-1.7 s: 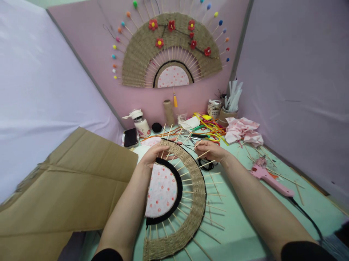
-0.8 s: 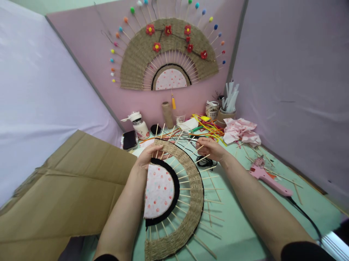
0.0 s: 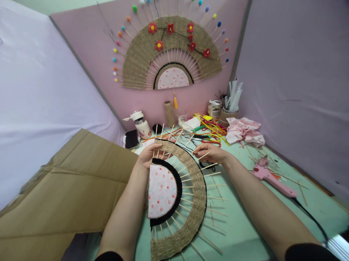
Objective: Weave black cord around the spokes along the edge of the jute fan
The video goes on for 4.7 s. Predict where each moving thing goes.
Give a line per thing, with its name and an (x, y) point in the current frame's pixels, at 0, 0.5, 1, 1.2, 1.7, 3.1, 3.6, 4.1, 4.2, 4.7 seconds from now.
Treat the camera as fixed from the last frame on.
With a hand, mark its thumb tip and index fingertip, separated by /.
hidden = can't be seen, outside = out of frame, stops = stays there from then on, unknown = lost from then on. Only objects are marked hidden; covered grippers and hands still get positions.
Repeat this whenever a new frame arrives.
jute fan with bare spokes: (177, 191) (174, 189) (173, 188) (171, 186) (171, 182) (191, 199) (189, 185) (182, 180) stops
black cord: (207, 164) (207, 162) (209, 159) (211, 159) (213, 165) (189, 150) (201, 157) (214, 165) stops
left hand: (163, 145)/(170, 136) (158, 144)/(164, 133) (156, 143)/(162, 132) (153, 142)/(159, 131) (149, 140)/(154, 129) (156, 175)/(165, 172) (168, 178)/(170, 173) (164, 173)/(164, 169) (162, 172)/(161, 168) (161, 173)/(161, 168)
right hand: (198, 154)/(195, 154) (199, 151)/(196, 152) (202, 142)/(202, 143) (203, 141)/(204, 143) (197, 152)/(193, 151) (194, 165)/(192, 168) unknown

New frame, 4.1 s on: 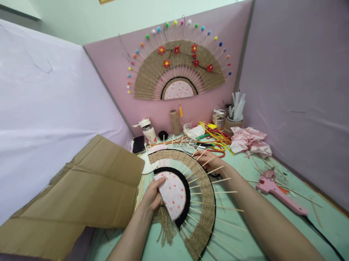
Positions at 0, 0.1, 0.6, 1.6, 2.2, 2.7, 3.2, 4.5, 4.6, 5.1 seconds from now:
jute fan with bare spokes: (183, 186) (180, 185) (181, 185) (183, 185) (181, 185) (173, 177) (167, 172) (172, 178) stops
black cord: (215, 173) (214, 174) (214, 172) (212, 172) (213, 171) (194, 155) (221, 170) (208, 172) stops
right hand: (195, 158)/(192, 158) (195, 156)/(193, 156) (197, 155)/(193, 155) (202, 151)/(200, 152) (199, 155)/(196, 155) (200, 157)/(198, 158) (193, 165)/(192, 165) (200, 146)/(198, 149) (201, 145)/(200, 148) (202, 139)/(199, 142)

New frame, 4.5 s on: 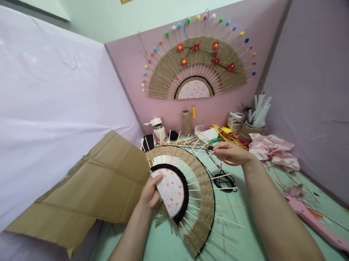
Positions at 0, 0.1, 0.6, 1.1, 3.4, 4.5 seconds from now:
jute fan with bare spokes: (182, 181) (182, 181) (183, 181) (180, 179) (177, 176) (174, 173)
right hand: (216, 150)/(213, 153) (217, 150)/(214, 153) (218, 144)/(214, 146) (213, 153)/(207, 155) unknown

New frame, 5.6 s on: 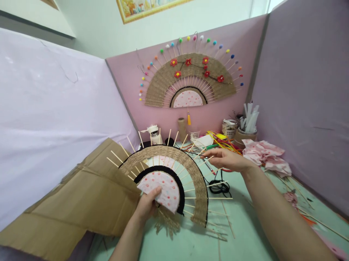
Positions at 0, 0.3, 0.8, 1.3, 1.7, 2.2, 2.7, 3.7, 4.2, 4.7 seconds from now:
jute fan with bare spokes: (165, 174) (164, 171) (166, 157) (171, 134) (167, 138) (165, 137) (162, 135) (159, 133) (156, 130) (156, 129)
black cord: (219, 186) (221, 181) (224, 176) (224, 175) (220, 176) (227, 166) (227, 163) (216, 183) stops
left hand: (161, 187)/(160, 183) (159, 185)/(159, 181) (160, 171)/(160, 166) (167, 146)/(167, 143) (164, 149)/(165, 146) (160, 148)/(161, 145) (158, 146)/(158, 143) (156, 144)/(156, 141) (153, 142)/(153, 140) (151, 141)/(152, 139)
right hand: (209, 161)/(202, 158) (213, 152)/(212, 155) (222, 145)/(217, 146) (220, 142)/(214, 142) (213, 150)/(207, 147) (223, 144)/(218, 143) (225, 143)/(221, 143) (217, 152)/(210, 151) (225, 150)/(224, 156) (215, 153)/(214, 156)

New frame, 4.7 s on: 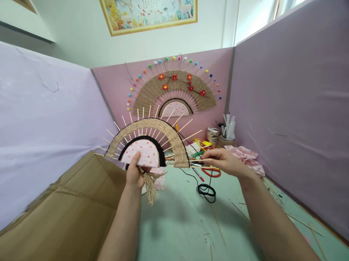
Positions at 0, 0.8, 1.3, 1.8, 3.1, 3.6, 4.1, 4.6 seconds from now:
jute fan with bare spokes: (145, 139) (145, 139) (145, 140) (145, 139) (151, 141) (152, 142) (152, 143) (156, 149)
black cord: (206, 190) (206, 190) (219, 188) hidden (215, 191) (206, 188) (215, 177) (216, 177)
left hand: (141, 153)/(142, 150) (141, 153)/(142, 150) (142, 153)/(142, 150) (140, 152)/(140, 149) (145, 153)/(145, 150) (145, 153)/(146, 151) (146, 154)/(146, 152) (147, 159)/(150, 153)
right hand: (202, 161)/(201, 164) (209, 165)/(201, 166) (211, 163)/(208, 168) unknown

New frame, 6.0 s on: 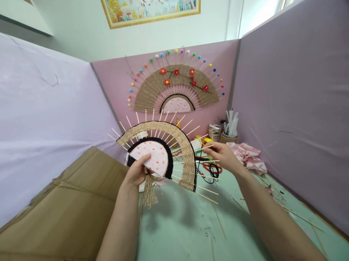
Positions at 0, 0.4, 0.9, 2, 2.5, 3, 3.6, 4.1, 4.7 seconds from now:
jute fan with bare spokes: (156, 143) (159, 145) (160, 145) (154, 144) (156, 145) (160, 147) (166, 155) (163, 157) (160, 158)
black cord: (212, 170) (210, 170) (210, 172) (212, 169) (212, 168) (209, 170) (204, 174) (197, 188) (201, 185)
left hand: (152, 155)/(152, 152) (152, 156)/(153, 152) (152, 155)/(152, 151) (145, 149)/(143, 145) (147, 149)/(146, 146) (149, 150)/(148, 146) (153, 152)/(153, 149) (149, 151)/(150, 149) (146, 152)/(146, 150)
right hand: (203, 149)/(202, 151) (202, 149)/(201, 153) (199, 154)/(202, 159) (205, 148)/(207, 146) (205, 147)/(207, 146) (202, 150)/(204, 147) (197, 154)/(198, 151) (199, 151)/(200, 149) (208, 145)/(209, 144)

